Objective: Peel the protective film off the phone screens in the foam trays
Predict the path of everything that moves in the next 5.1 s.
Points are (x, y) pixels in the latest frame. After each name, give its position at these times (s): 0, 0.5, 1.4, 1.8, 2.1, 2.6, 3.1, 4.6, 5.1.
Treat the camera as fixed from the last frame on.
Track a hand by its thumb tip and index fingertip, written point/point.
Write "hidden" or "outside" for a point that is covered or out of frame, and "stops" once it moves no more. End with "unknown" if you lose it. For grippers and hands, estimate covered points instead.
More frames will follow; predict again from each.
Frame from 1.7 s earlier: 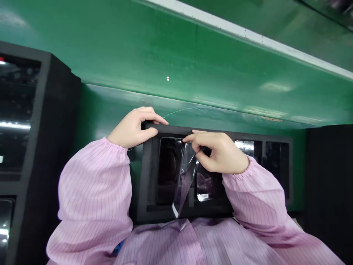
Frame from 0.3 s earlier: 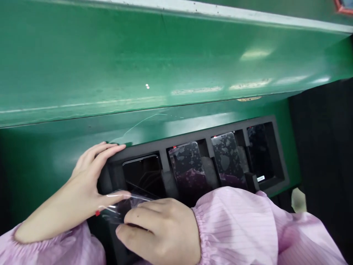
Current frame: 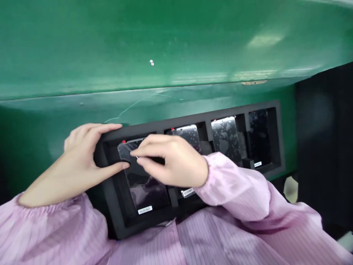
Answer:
black foam tray with four slots: (193, 166) (194, 166) (196, 164) (195, 165) (191, 172) (193, 173) (194, 172) (191, 171) (191, 175)
clear protective film with red tab: (141, 177) (141, 180) (121, 193) (117, 191) (144, 178) stops
clear protective film with red tab: (188, 138) (188, 138) (188, 138) (188, 138) (188, 138) (188, 138) (187, 166) (192, 169) (181, 173)
left hand: (125, 156)/(120, 128) (122, 154)/(119, 127) (125, 156)/(120, 125) (124, 155)/(120, 123) (126, 154)/(120, 125) (118, 152)/(117, 126) stops
right hand: (138, 159)/(129, 160) (131, 164)/(116, 174) (135, 162)/(105, 151) (131, 160)/(101, 145) (164, 146)/(136, 139) (187, 142)/(182, 130) (180, 140)/(176, 134) (209, 143)/(209, 149) (199, 177)/(180, 179)

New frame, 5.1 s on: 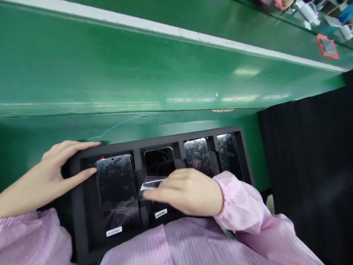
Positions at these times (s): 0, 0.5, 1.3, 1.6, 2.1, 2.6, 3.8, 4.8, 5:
black foam tray with four slots: (165, 190) (165, 187) (163, 181) (163, 182) (165, 181) (134, 180) (129, 182) (126, 190) (126, 191)
clear protective film with red tab: (154, 188) (140, 194) (154, 196) (125, 200) stops
clear protective film with red tab: (198, 157) (198, 157) (198, 157) (198, 157) (198, 157) (198, 157) (174, 177) (148, 171) (143, 189)
right hand: (164, 191)/(146, 193) (155, 206)/(138, 210) (161, 164)/(146, 160) (176, 152)/(163, 145) (219, 129)/(211, 122) (162, 148)/(157, 143) (188, 152)/(186, 158) (157, 192)/(139, 191) (161, 188)/(137, 186)

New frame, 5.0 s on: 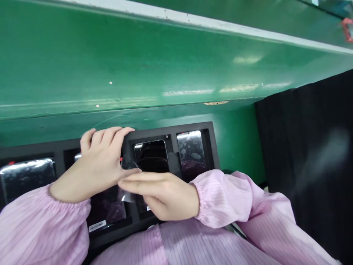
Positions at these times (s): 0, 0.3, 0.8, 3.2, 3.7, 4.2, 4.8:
black foam tray with four slots: (113, 190) (116, 189) (126, 195) hidden hidden (134, 188) (125, 210)
black smartphone: (28, 178) (28, 178) (28, 178) hidden hidden hidden (30, 213)
black smartphone: (191, 153) (191, 153) (191, 153) (191, 153) (191, 153) (191, 153) (193, 166)
clear protective film with red tab: (28, 178) (28, 178) (28, 178) hidden hidden hidden (30, 213)
clear protective film with red tab: (130, 188) (135, 197) (155, 176) stops
clear protective film with red tab: (191, 153) (191, 153) (191, 153) (184, 161) (182, 168) (199, 166) (191, 163)
right hand: (145, 187)/(118, 187) (151, 169)/(130, 154) (196, 133)/(186, 132) (187, 172)/(180, 175) (173, 197)/(165, 182) (206, 170)/(215, 149) (184, 167)/(205, 143)

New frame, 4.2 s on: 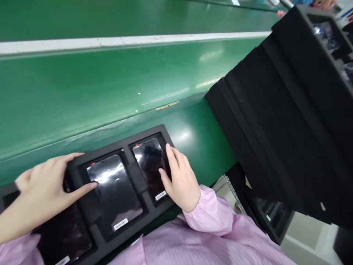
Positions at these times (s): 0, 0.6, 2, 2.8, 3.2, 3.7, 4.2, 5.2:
black smartphone: hidden outside (53, 221) (5, 252) (61, 221) (72, 238) (62, 232) (87, 239)
black smartphone: (61, 232) (61, 232) (53, 236) outside (39, 236) (54, 250) (42, 247) (73, 250)
black smartphone: (115, 193) (115, 193) (117, 197) (72, 228) (88, 204) (102, 215) (89, 213) (107, 220)
black smartphone: (152, 168) (150, 164) (114, 186) (93, 206) (106, 192) (119, 202) (105, 198) (119, 209)
clear protective film with red tab: hidden outside (53, 221) (5, 252) hidden hidden hidden hidden
clear protective film with red tab: (152, 168) (149, 166) (111, 190) (90, 213) hidden hidden hidden hidden
left hand: (93, 175)/(82, 155) (73, 203)/(24, 193) (80, 205)/(26, 215) (28, 238)/(38, 217) (66, 224)/(75, 200) (72, 224)/(80, 198) (27, 211)/(72, 179) (57, 193)/(70, 159)
right hand: (162, 169)/(163, 147) (147, 172)/(158, 144) (97, 198)/(115, 154) (74, 226)/(91, 144) (95, 225)/(104, 151) (86, 241)/(102, 139) (65, 234)/(94, 133) (68, 242)/(94, 152)

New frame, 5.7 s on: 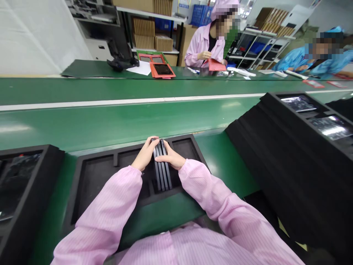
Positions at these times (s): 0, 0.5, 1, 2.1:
black smartphone: (161, 167) (159, 177) (162, 177) (140, 183)
black smartphone: (157, 167) (155, 177) (158, 177) (164, 166)
black smartphone: (164, 166) (164, 178) (167, 177) (185, 151)
black smartphone: (167, 166) (167, 170) (169, 170) (192, 156)
left hand: (157, 141)/(158, 139) (161, 147)/(161, 141) (161, 147)/(159, 140) (157, 153)/(151, 150)
right hand: (153, 161)/(156, 141) (160, 152)/(160, 138) (156, 167)/(158, 140) (181, 144)/(173, 143)

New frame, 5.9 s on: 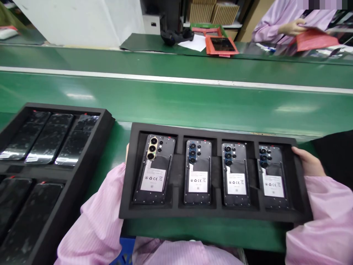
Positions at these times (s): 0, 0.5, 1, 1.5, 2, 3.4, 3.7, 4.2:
black foam tray with four slots: (215, 173) (216, 171) (214, 176) (212, 185) stops
right hand: (287, 151)/(275, 153) (286, 146)/(274, 139) (290, 145)/(279, 140) (287, 146)/(273, 143) (286, 146)/(278, 144) (285, 146)/(276, 140) (285, 145)/(275, 139) (284, 142)/(275, 139)

